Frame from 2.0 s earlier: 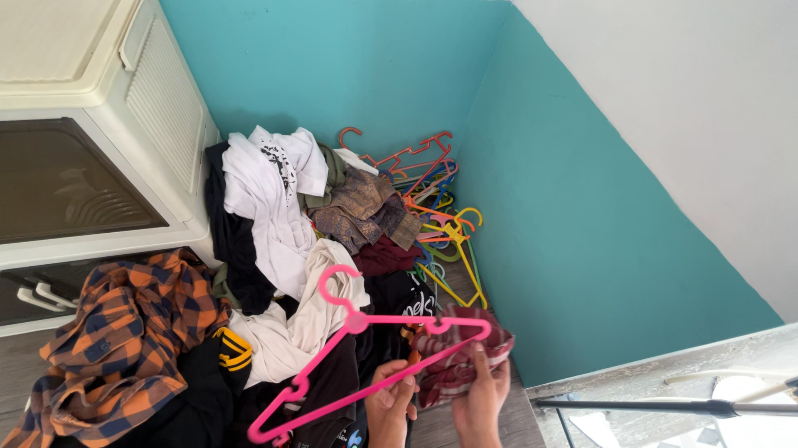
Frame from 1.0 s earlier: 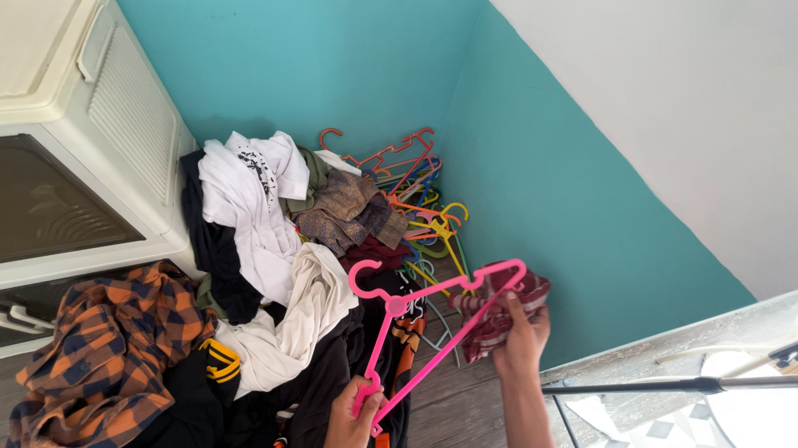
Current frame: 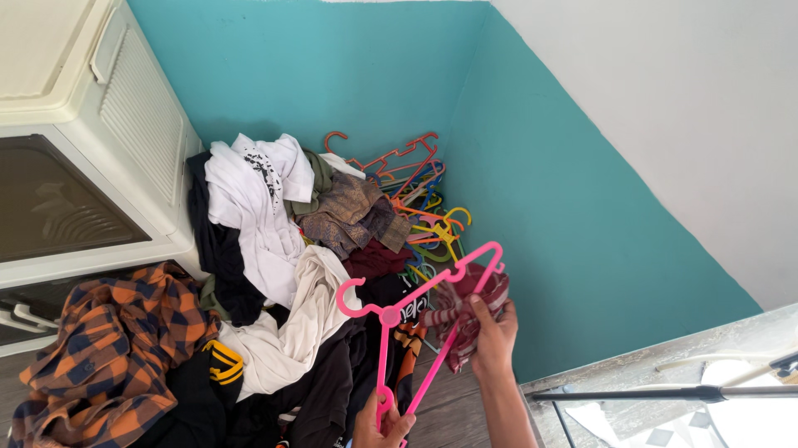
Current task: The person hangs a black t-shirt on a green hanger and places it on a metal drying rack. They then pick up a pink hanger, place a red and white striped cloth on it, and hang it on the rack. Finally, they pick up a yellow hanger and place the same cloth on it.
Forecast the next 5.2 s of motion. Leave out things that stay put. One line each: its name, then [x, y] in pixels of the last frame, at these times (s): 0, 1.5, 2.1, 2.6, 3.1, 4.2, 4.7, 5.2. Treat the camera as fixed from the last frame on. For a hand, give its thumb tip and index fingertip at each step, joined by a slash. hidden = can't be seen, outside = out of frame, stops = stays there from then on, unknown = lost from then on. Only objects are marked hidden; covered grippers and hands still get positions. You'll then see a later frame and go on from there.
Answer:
pink plastic hanger: [389, 316] [376, 292] [370, 290] [398, 291] [393, 298] [387, 271] [358, 265] [353, 279]
red and white striped cloth: [470, 309] [428, 348] [427, 345] [449, 327] [468, 309] [424, 360] [418, 376] [430, 366]
left hand: [411, 416]/[397, 394] [409, 402]/[398, 384] [415, 394]/[400, 367] [409, 403]/[398, 371] [391, 408]/[381, 380] [394, 373]/[394, 354] [393, 363]/[390, 345] [402, 369]/[399, 353]
right hand: [477, 298]/[486, 291] [427, 344]/[442, 336] [426, 348]/[441, 337] [457, 323]/[470, 315] [475, 300]/[488, 292] [417, 372]/[432, 357] [417, 380]/[427, 350] [429, 367]/[442, 355]

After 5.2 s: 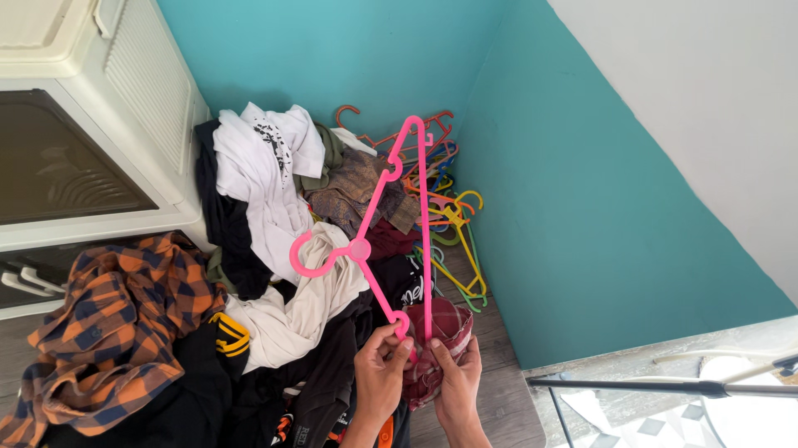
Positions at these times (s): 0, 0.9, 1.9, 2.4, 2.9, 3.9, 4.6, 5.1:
pink plastic hanger: [359, 250] [374, 249] [358, 251] [446, 237] [429, 248] [431, 277] [427, 277] [440, 280]
red and white striped cloth: [436, 339] [438, 341] [448, 337] [436, 342] [431, 340] [441, 318] [450, 302] [451, 307]
left hand: [409, 341]/[405, 325] [415, 343]/[411, 325] [412, 341]/[402, 323] [420, 343]/[418, 326] [414, 356]/[385, 312] [417, 384]/[391, 341] [415, 386]/[390, 345] [419, 394]/[404, 350]
right hand: [437, 339]/[448, 327] [437, 343]/[449, 328] [421, 358]/[448, 347] [419, 360]/[439, 342] [446, 344]/[438, 330] [445, 318]/[461, 308] [450, 312]/[472, 313] [453, 297]/[457, 285]

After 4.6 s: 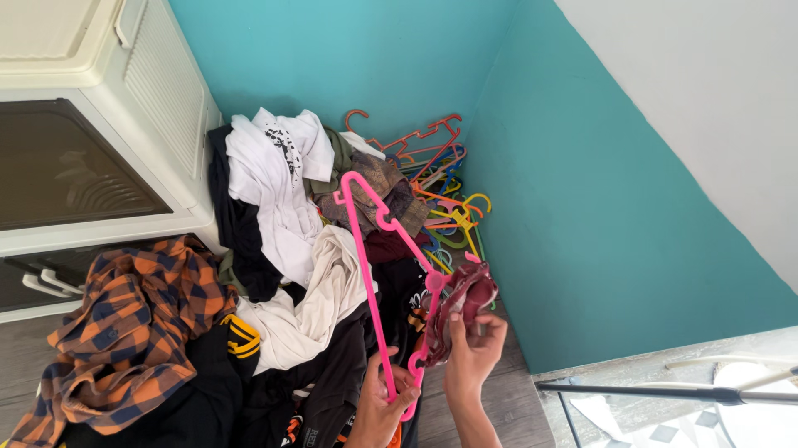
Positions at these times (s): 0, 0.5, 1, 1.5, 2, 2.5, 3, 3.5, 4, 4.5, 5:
pink plastic hanger: [435, 283] [448, 286] [447, 298] [442, 294] [439, 308] [445, 316] [432, 305] [436, 306] [434, 306] [404, 281] [431, 282]
red and white striped cloth: [456, 307] [459, 312] [471, 310] [491, 315] [495, 330] [483, 337] [496, 322] [479, 329] [456, 336] [473, 355] [453, 394]
left hand: [421, 391]/[397, 350] [425, 400]/[410, 356] [415, 396]/[402, 381] [408, 393]/[389, 378] [393, 405]/[384, 384] [391, 406]/[382, 375] [387, 399]/[381, 370] [388, 394]/[378, 372] [384, 382]/[370, 370] [370, 365]/[354, 361] [378, 359]/[384, 363]
right hand: [456, 318]/[478, 319] [460, 303]/[465, 292] [462, 304]/[478, 290] [483, 312]/[498, 295] [518, 312]/[490, 300] [518, 315]/[499, 308] [504, 307]/[493, 294] [491, 312]/[481, 300] [490, 308]/[484, 292] [502, 328]/[497, 318] [472, 355]/[479, 347]

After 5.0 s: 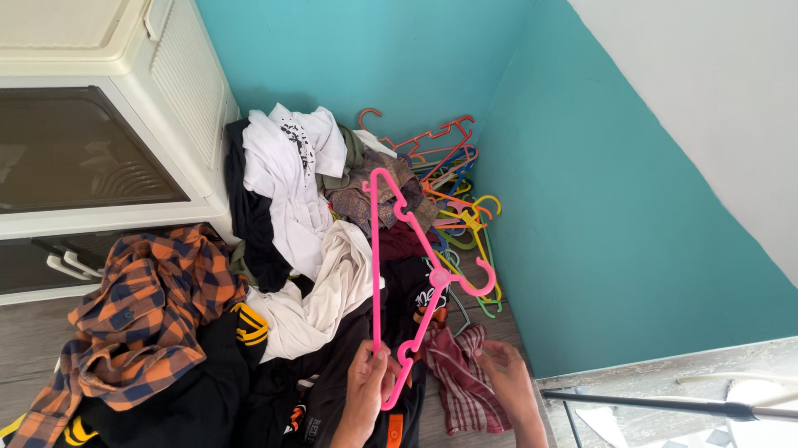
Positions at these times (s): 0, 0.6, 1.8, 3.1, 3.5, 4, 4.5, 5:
pink plastic hanger: [439, 277] [474, 287] [501, 291] [550, 303] [570, 294] [600, 263] [481, 277] [471, 289]
black polo shirt with orange collar: [407, 380] [407, 380] [404, 366] [462, 338] [475, 340] [474, 322] [434, 344] [418, 341]
left hand: [383, 352]/[389, 356] [404, 357]/[421, 360] [399, 338]/[403, 321] [428, 314]/[440, 280] [416, 342]/[427, 321] [397, 348]/[381, 340] [409, 303]/[409, 278] [430, 325]/[434, 290]
right hand: [477, 352]/[484, 345] [457, 330]/[446, 326] [483, 334]/[471, 334] [492, 348]/[493, 314] [527, 332]/[524, 293] [541, 332]/[552, 293] [486, 355]/[478, 323] [482, 377]/[479, 348]

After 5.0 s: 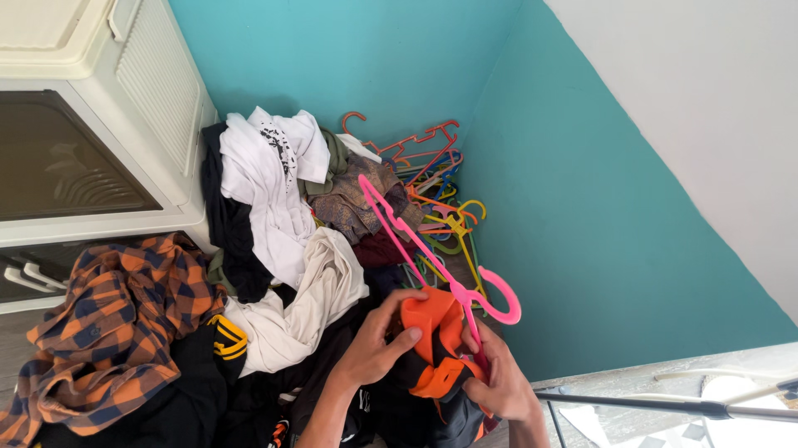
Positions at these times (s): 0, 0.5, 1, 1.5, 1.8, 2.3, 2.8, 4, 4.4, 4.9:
pink plastic hanger: [461, 294] [528, 287] [534, 307] [530, 314] [537, 314] [518, 318] [493, 314] [535, 332] [540, 323] [568, 336]
black polo shirt with orange collar: [430, 380] [428, 375] [403, 366] [403, 366] [403, 364] [406, 372] [408, 368] [450, 364] [436, 340] [432, 335]
left hand: [422, 333]/[425, 297] [393, 319]/[397, 290] [348, 287]/[343, 272] [343, 283]/[339, 271] [343, 282]/[342, 270] [359, 293]/[342, 277] [380, 273]/[373, 264] [461, 274]/[454, 274] [491, 288]/[484, 288] [403, 242]/[405, 218]
right hand: [475, 382]/[471, 353] [500, 348]/[521, 352] [550, 340]/[530, 362] [549, 344]/[537, 373] [556, 344]/[544, 372] [539, 348]/[533, 379] [511, 346]/[509, 375] [555, 364]/[551, 397] [555, 354]/[546, 391] [584, 367]/[567, 402]

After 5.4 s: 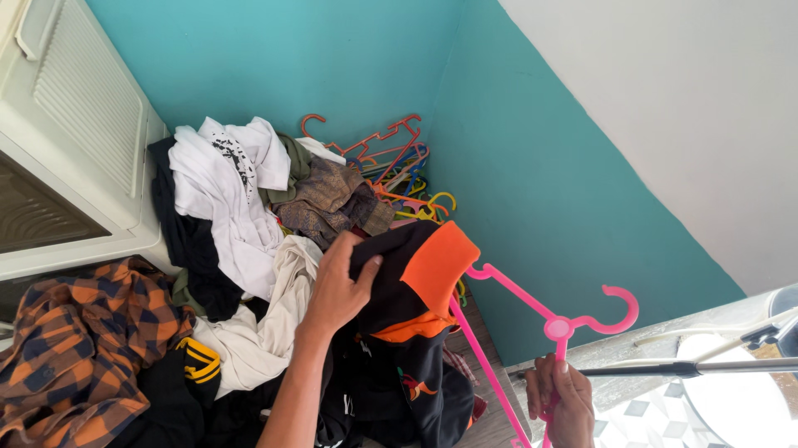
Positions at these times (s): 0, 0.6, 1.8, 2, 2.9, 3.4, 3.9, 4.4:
pink plastic hanger: [557, 329] [523, 337] [462, 326] [454, 331] [409, 302] [401, 294] [378, 265] [368, 260]
black polo shirt with orange collar: [405, 336] [398, 359] [397, 373] [395, 375] [382, 369] [380, 365] [379, 353] [386, 353]
left hand: [380, 258]/[364, 251] [370, 278]/[377, 239] [431, 298]/[433, 294] [439, 303]/[440, 297] [365, 285]/[372, 276] [358, 281]/[364, 265] [337, 265]/[345, 251] [323, 265]/[332, 251]
right hand: [569, 360]/[549, 392] [539, 365]/[531, 400] [468, 352]/[462, 373] [456, 345]/[454, 365] [477, 330]/[446, 329] [436, 331]/[426, 346] [457, 337]/[458, 331] [506, 332]/[515, 326]

